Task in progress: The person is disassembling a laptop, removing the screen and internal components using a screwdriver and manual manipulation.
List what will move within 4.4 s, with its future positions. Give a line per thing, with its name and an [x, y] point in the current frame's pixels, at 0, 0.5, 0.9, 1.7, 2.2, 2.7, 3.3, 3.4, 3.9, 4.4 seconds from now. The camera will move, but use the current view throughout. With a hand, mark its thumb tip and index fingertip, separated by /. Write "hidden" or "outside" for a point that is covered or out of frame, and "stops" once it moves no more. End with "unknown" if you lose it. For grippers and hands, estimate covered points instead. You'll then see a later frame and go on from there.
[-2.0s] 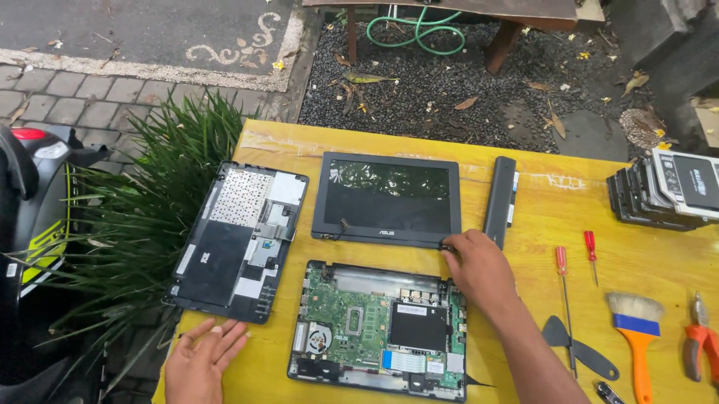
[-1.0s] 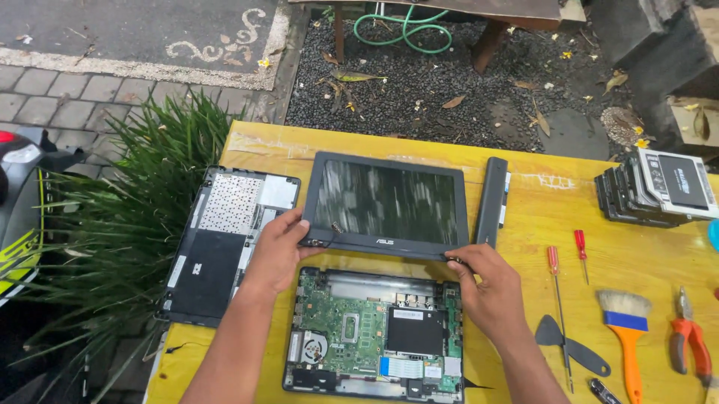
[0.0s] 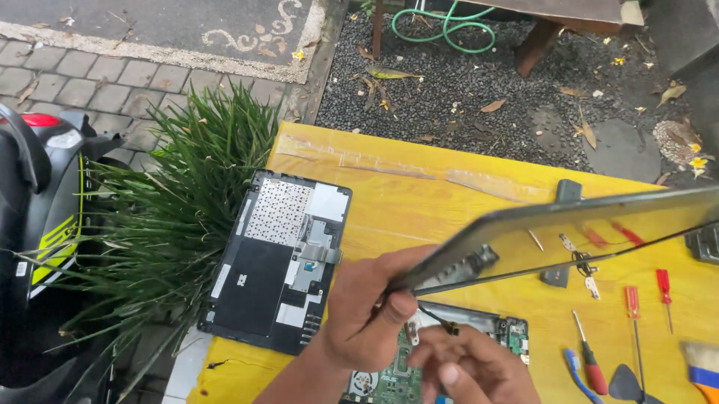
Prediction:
ASUS laptop screen: [562, 238] [572, 272] [528, 201] [508, 160] [498, 158] [493, 160] [514, 201] [518, 217] [503, 174] [477, 243]
left hand: [408, 299]/[437, 252] [398, 331]/[440, 279] [362, 284]/[376, 249] [350, 230]/[357, 210] [352, 234]/[366, 198] [355, 271]/[379, 235] [377, 337]/[370, 303] [376, 343]/[384, 303] [313, 247]/[314, 199] [273, 257]/[290, 243]
right hand: [441, 367]/[428, 339] [412, 356]/[403, 337] [423, 352]/[414, 332] [412, 348]/[407, 324] [426, 336]/[422, 321] [429, 343]/[425, 340] [436, 358]/[428, 346] [436, 362]/[424, 342] [478, 344]/[467, 325] [619, 401]/[588, 368]

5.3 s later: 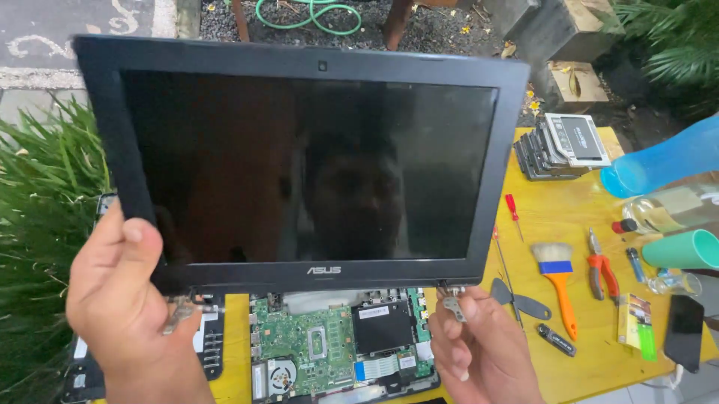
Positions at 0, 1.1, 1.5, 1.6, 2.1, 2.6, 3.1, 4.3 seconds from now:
ASUS laptop screen: [312, 168] [325, 207] [357, 256] [362, 260] [390, 276] [392, 291] [389, 289] [391, 283]
orange-handled pliers: [599, 264] [599, 264] [599, 264] [599, 264] [599, 264] [599, 264] [599, 264] [613, 270]
left hand: [142, 212]/[148, 181] [184, 205]/[199, 170] [231, 182]/[268, 179] [234, 183]/[270, 175] [311, 223]/[315, 210] [335, 227]/[346, 221] [334, 227]/[339, 208] [313, 385]/[332, 356]
right hand: [462, 300]/[459, 307] [450, 303]/[417, 273] [444, 309]/[424, 292] [445, 310]/[426, 285] [430, 344]/[420, 364] [402, 376]/[385, 398] outside/[390, 398] [611, 278]/[610, 276]

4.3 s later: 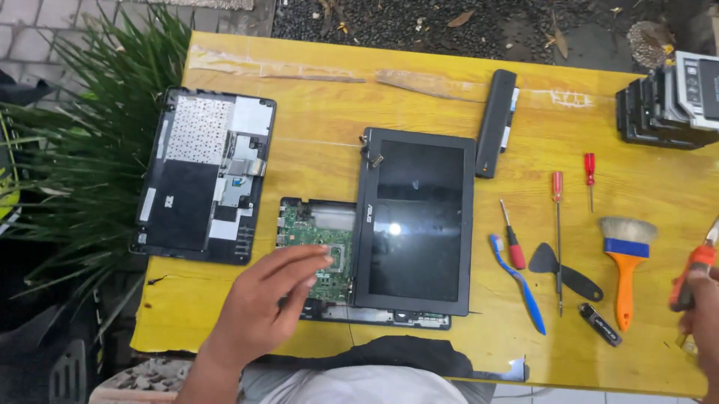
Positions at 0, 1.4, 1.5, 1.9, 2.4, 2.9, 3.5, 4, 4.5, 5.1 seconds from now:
orange-handled pliers: [699, 265] [286, 251] [292, 250] [301, 256] [308, 265] [306, 269] [324, 285] [313, 283] stops
left hand: [310, 283]/[331, 261] [295, 251]/[268, 222] [298, 251]/[272, 236] [299, 251]/[288, 238] [311, 260]/[302, 253] [307, 262]/[298, 259] [330, 274]/[337, 270] [323, 299]/[345, 258] [324, 286]/[347, 264] [336, 289]/[358, 269]
right hand: [693, 274]/[694, 272] [496, 307]/[483, 299] [502, 304]/[489, 292] [500, 307]/[489, 292] [500, 311]/[486, 291] [483, 302]/[475, 288] [370, 295]/[356, 265] [325, 264]/[319, 260] [418, 252]/[408, 237] [486, 261]/[477, 251]

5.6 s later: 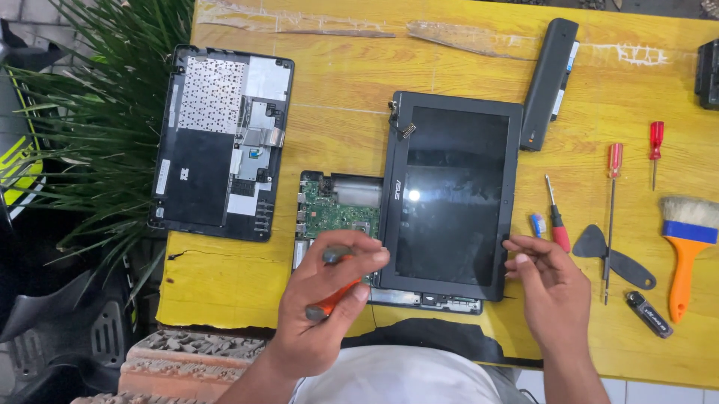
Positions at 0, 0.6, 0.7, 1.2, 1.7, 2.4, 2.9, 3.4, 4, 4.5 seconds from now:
orange-handled pliers: [340, 290] [341, 274] [342, 273] [333, 272] [338, 281] [346, 282] [343, 277] [337, 262] [330, 253] [329, 257]
long screwdriver with translucent red handle: [611, 222] [611, 222] [611, 222] [611, 222] [611, 222] [611, 222] [612, 238] [610, 277] [446, 312] [447, 315]
left hand: [363, 285]/[379, 259] [356, 277]/[305, 224] [355, 278]/[323, 223] [329, 267]/[339, 251] [352, 268]/[358, 259] [340, 273]/[349, 259] [339, 266]/[346, 257] [332, 255]/[347, 248] [333, 245]/[348, 242] [337, 250]/[350, 244]
right hand: [520, 256]/[512, 239] [522, 256]/[521, 235] [524, 258]/[526, 233] [512, 266]/[512, 242] [561, 296]/[578, 278] [657, 211]/[632, 189] [693, 210]/[633, 176] [681, 297]/[661, 282] [498, 336]/[479, 325] [500, 335]/[470, 334]

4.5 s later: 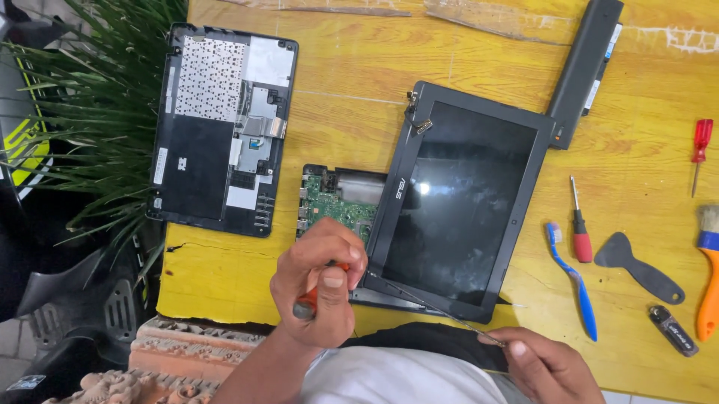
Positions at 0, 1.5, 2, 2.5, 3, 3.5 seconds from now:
orange-handled pliers: [330, 276] [312, 303] [311, 302] [309, 305] [314, 309] [318, 308]
long screwdriver with translucent red handle: [455, 319] [472, 310] [473, 305] [471, 303] [475, 300] [477, 296]
left hand: [338, 269]/[354, 261] [334, 276]/[350, 268] [336, 274]/[351, 268] [337, 277]/[353, 268] [342, 282]/[356, 274] [348, 281]/[362, 276]
right hand: [511, 346]/[479, 341] [520, 332]/[525, 328] [541, 309]/[517, 325] [526, 326]/[525, 331] [565, 304]/[524, 307] [534, 321]/[541, 310]

